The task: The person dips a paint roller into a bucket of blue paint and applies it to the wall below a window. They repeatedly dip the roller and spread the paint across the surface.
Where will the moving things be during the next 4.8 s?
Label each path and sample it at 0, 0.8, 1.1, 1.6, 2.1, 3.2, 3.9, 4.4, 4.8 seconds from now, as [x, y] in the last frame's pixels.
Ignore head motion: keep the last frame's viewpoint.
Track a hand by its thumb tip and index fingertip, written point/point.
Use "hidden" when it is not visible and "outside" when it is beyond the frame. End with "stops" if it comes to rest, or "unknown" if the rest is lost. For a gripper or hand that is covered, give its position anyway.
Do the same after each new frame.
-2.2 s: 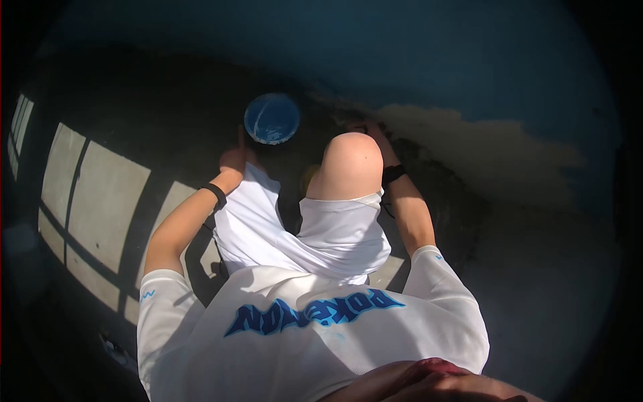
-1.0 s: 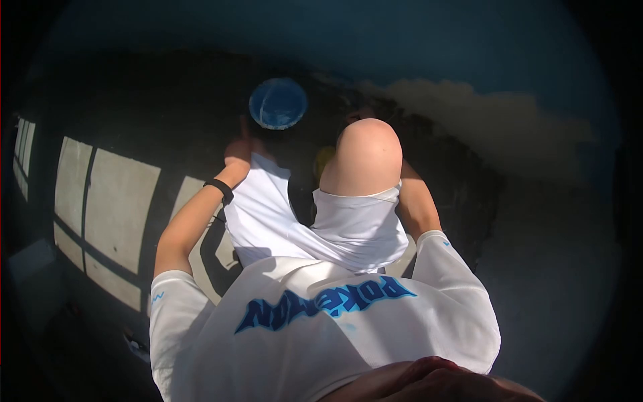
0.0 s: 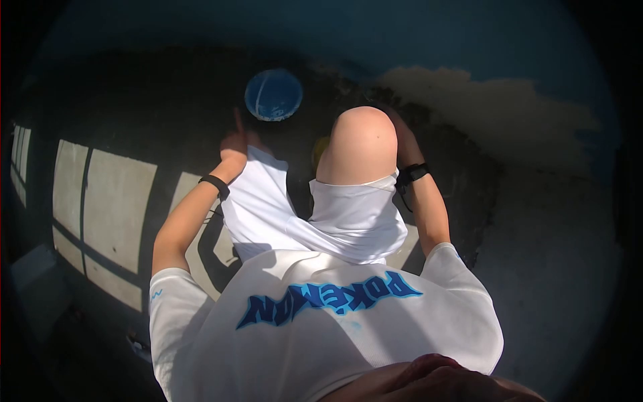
small blue paint roller: [402, 92] [429, 94] [494, 134] [562, 175] [581, 154] [544, 137] [575, 142] [508, 131] [536, 119]
left hand: [241, 139]/[236, 110] [247, 141]/[242, 113] [241, 143]/[239, 116] [279, 129]/[286, 98] [387, 129]/[385, 102] [394, 121]/[393, 95] [397, 117]/[397, 92] [399, 122]/[401, 98] [388, 129]/[387, 105]
right hand: [375, 102]/[372, 104] [438, 118]/[438, 124] [491, 157]/[485, 164] [545, 189]/[537, 191] [568, 155]/[563, 161] [529, 152]/[517, 155] [561, 154]/[549, 157] [492, 152]/[481, 158] [518, 140]/[506, 145]

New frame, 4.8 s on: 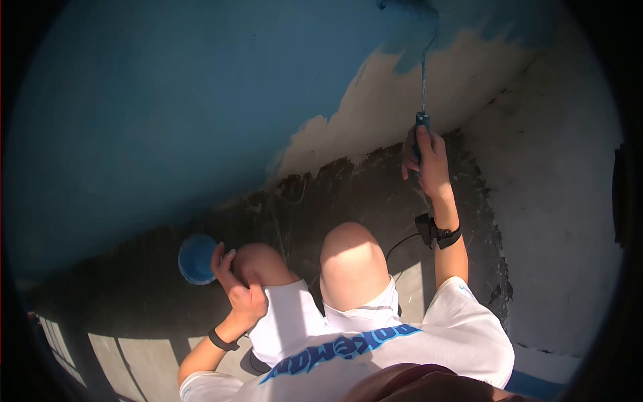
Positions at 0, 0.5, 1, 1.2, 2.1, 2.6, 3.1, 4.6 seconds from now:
small blue paint roller: [424, 70] [369, 139] [364, 105] [353, 113] [322, 129] [318, 172] [264, 158] [337, 190]
left hand: [254, 272]/[233, 253] [256, 274]/[235, 254] [257, 277]/[237, 258] [258, 280]/[236, 263] [258, 283]/[236, 266] [256, 287]/[233, 270] stops
right hand: [424, 127]/[417, 148] [368, 179]/[371, 189] [364, 161]/[366, 175] [349, 165]/[352, 179] [319, 175]/[325, 184] [327, 210]/[330, 215] [284, 184]/[286, 185] [352, 206]/[352, 218]

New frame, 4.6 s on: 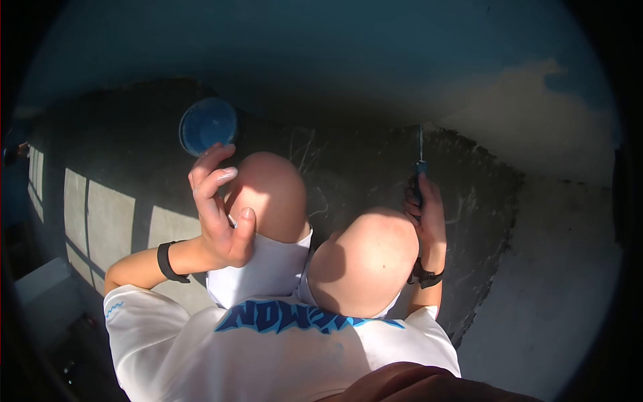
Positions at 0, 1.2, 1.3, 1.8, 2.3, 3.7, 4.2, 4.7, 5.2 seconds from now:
small blue paint roller: [421, 143] [416, 103] [389, 104] [417, 100] [373, 106] [380, 121] [396, 125] [549, 132] [581, 115]
right hand: [426, 173]/[416, 184] [455, 147]/[453, 153] [426, 135]/[424, 138] [456, 141]/[455, 148] [411, 135]/[413, 143] [403, 145]/[400, 147] [411, 163]/[402, 170] [518, 198]/[498, 191] [531, 132]/[527, 145]

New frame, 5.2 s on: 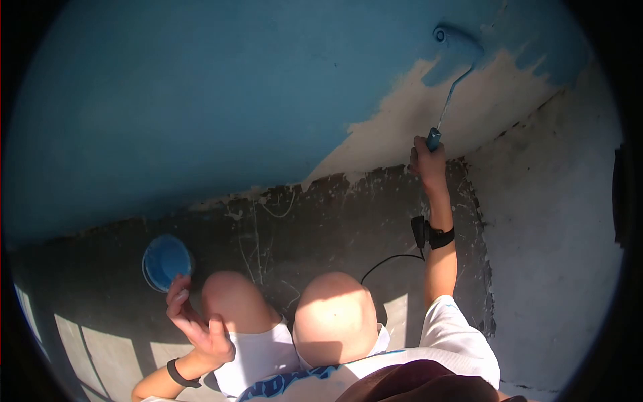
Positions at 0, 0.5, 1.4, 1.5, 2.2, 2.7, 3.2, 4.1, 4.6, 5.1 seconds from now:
small blue paint roller: [452, 88] [400, 150] [357, 181] [361, 175] [333, 195] [336, 202] [325, 203] [347, 198] [341, 196] [300, 183]
left hand: [219, 317]/[187, 291] [220, 316]/[188, 291] [227, 312]/[194, 290] [227, 312]/[194, 290] [222, 324]/[186, 304] [218, 319]/[192, 296] [209, 325]/[181, 302] stops
right hand: [416, 140]/[419, 153] [384, 192]/[386, 201] [349, 223]/[353, 231] [354, 216]/[357, 225] [332, 238]/[336, 242] [343, 238]/[346, 247] [334, 214]/[334, 222] [364, 217]/[365, 230] [364, 232]/[368, 242] [337, 212]/[346, 205]

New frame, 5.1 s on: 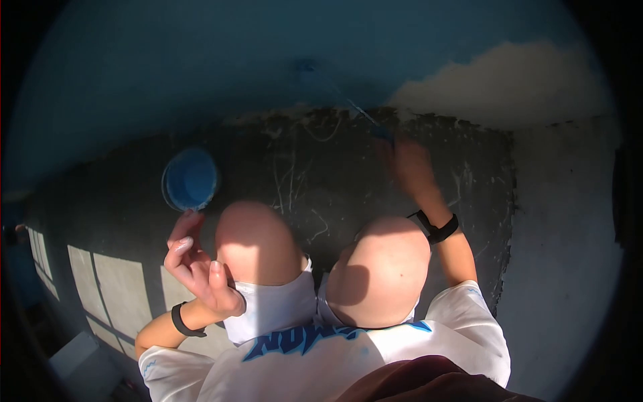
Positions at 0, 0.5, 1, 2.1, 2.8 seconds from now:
small blue paint roller: [352, 104] [487, 137] [449, 154] [407, 178] [345, 184]
small bucket of blue paint: [191, 180] [191, 180] [191, 180] [250, 181] [317, 172]
left hand: [219, 265]/[189, 238] [220, 262]/[189, 229] [138, 202]/[127, 194] [209, 151]/[223, 145] [302, 130]/[312, 130]
right hand: [390, 145]/[400, 140] [489, 170]/[492, 175] [458, 196]/[461, 195] [432, 231]/[432, 231] [370, 196]/[384, 210]

